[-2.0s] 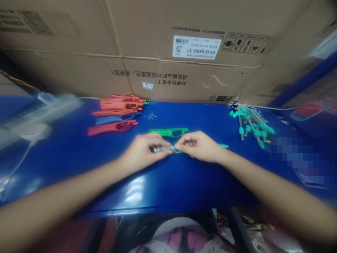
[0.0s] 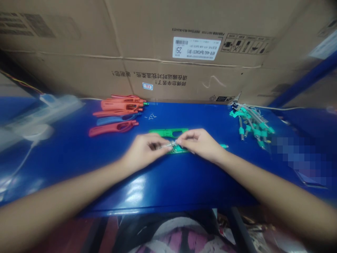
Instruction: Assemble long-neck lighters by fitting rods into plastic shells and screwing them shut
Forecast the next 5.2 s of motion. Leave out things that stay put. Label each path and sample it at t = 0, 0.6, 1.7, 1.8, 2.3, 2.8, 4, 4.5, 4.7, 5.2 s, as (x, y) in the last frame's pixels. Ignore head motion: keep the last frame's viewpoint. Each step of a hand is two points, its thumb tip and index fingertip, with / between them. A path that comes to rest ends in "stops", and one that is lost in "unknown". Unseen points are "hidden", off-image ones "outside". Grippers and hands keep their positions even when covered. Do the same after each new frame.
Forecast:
left hand: (172, 149)/(172, 145) (172, 149)/(172, 144) (166, 152)/(168, 148) (165, 153)/(166, 150) (163, 154)/(166, 150) (164, 152)/(165, 152) (167, 152)/(168, 155) stops
right hand: (174, 142)/(178, 145) (177, 140)/(181, 145) (182, 133)/(181, 140) (182, 134)/(181, 140) (182, 134)/(180, 140) (178, 145)/(177, 146) (179, 156)/(175, 153) (183, 161)/(175, 155) (185, 162)/(176, 156) (185, 158)/(178, 155)

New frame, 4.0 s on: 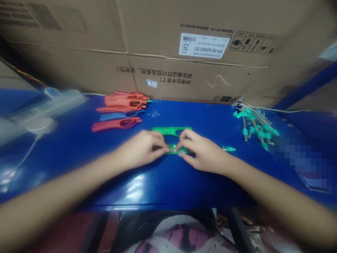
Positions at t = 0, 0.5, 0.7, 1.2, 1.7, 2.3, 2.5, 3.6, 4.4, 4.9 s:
green lighter shell cover half: (171, 131) (171, 131) (171, 131) (171, 131) (171, 131) (171, 131) (171, 131) (172, 128) (178, 138) (174, 139)
green lighter body with metal neck: (175, 150) (174, 150) (175, 150) (176, 149) (177, 148) (177, 146) (177, 146) (176, 144) (178, 143) (174, 143)
small clear gas tank: (170, 149) (170, 149) (170, 149) (171, 148) (171, 148) (169, 146) (168, 145) (165, 143) hidden hidden
left hand: (170, 151)/(171, 153) (169, 151)/(170, 154) (169, 151)/(170, 153) (169, 151)/(172, 152) (170, 150)/(171, 149) (162, 149)/(166, 147) (164, 145)/(168, 142) (159, 131)/(162, 130) (167, 131)/(167, 136) (165, 144)/(167, 136)
right hand: (182, 155)/(177, 151) (186, 160)/(177, 153) (188, 161)/(178, 154) (188, 157)/(181, 153) (191, 151)/(188, 150) (195, 149)/(195, 152) (196, 148)/(195, 149) (198, 147)/(198, 148) (186, 146)/(181, 132) (181, 147)/(180, 138)

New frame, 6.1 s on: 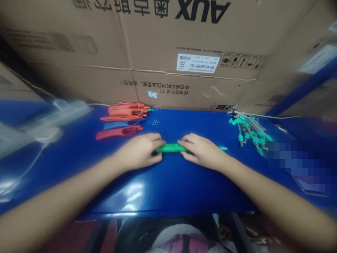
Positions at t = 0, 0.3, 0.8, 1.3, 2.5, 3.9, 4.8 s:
green lighter shell cover half: (172, 147) (172, 148) (176, 141) (177, 137) (174, 157) (174, 146) (168, 140)
green lighter body with metal neck: (172, 150) (172, 151) (177, 143) (178, 139) (174, 159) (175, 148) (171, 142)
left hand: (161, 153)/(166, 147) (165, 153)/(168, 151) (165, 147)/(168, 142) (166, 143)/(165, 143) (172, 166)/(173, 158) (168, 153)/(170, 147) (163, 146)/(164, 142)
right hand: (182, 152)/(177, 143) (183, 151)/(180, 149) (188, 145)/(187, 142) (192, 141)/(191, 137) (183, 162)/(180, 159) (189, 149)/(194, 149) (197, 140)/(196, 138)

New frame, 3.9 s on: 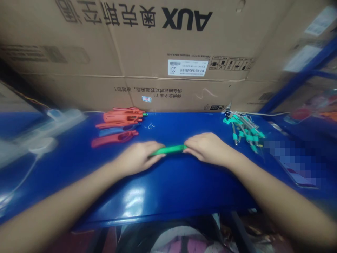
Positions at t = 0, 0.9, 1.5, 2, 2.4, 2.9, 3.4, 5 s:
green lighter shell cover half: (170, 149) (164, 143) (165, 150) (165, 153) (167, 155) (168, 150) (167, 150) (174, 148)
green lighter body with metal neck: (171, 151) (167, 145) (168, 152) (167, 155) (169, 157) (170, 153) (170, 153) (177, 150)
left hand: (164, 156)/(166, 150) (158, 150)/(160, 145) (167, 157)/(160, 163) (167, 160)/(159, 166) (163, 160)/(165, 157) (162, 153)/(165, 145) (159, 153)/(166, 145) (164, 154)/(166, 147)
right hand: (184, 151)/(189, 151) (192, 141)/(191, 140) (185, 150)/(183, 147) (183, 153)/(183, 153) (182, 156)/(182, 155) (184, 152)/(183, 149) (186, 152)/(190, 152) (261, 137)/(261, 136)

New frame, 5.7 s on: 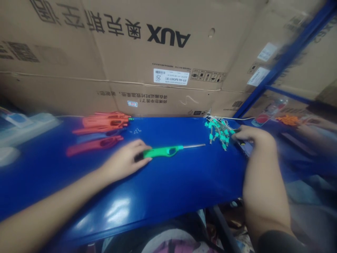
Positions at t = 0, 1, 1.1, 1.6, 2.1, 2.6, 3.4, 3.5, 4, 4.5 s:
black and yellow screwdriver: hidden (201, 120) (187, 124) (153, 131) (156, 126) (161, 127) (162, 129) (162, 130) (163, 129) (166, 129)
left hand: (151, 158)/(154, 150) (153, 159)/(155, 151) (153, 159)/(156, 150) (151, 160)/(155, 151) (150, 160)/(155, 151) (144, 145)/(140, 144) (139, 140)/(140, 137) (140, 139)/(140, 138) (134, 137)/(135, 136) (141, 139)/(142, 134)

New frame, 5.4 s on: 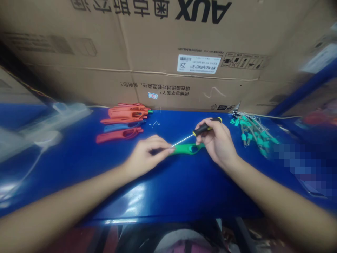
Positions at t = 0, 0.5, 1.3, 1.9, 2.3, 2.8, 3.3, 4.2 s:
green lighter shell cover half: (182, 149) (183, 148) (179, 149) (193, 158) (194, 157) (195, 158) (193, 157) (191, 158)
green lighter body with metal neck: (184, 151) (184, 150) (179, 150) (194, 160) (195, 159) (196, 160) (193, 160) (192, 160)
black and yellow screwdriver: (197, 132) (198, 137) (194, 142) (207, 137) (208, 136) (209, 135) (202, 136) (197, 141)
left hand: (173, 152)/(175, 152) (175, 160)/(177, 160) (179, 166)/(181, 156) (189, 171)/(191, 155) (187, 166)/(189, 160) (185, 162)/(187, 162) (186, 170)/(192, 155) (183, 169)/(192, 160)
right hand: (205, 120)/(203, 125) (199, 128)/(201, 132) (187, 152)/(195, 124) (195, 143)/(203, 114) (196, 142)/(215, 115) (197, 140)/(216, 113) (192, 147)/(206, 116) (191, 150)/(199, 122)

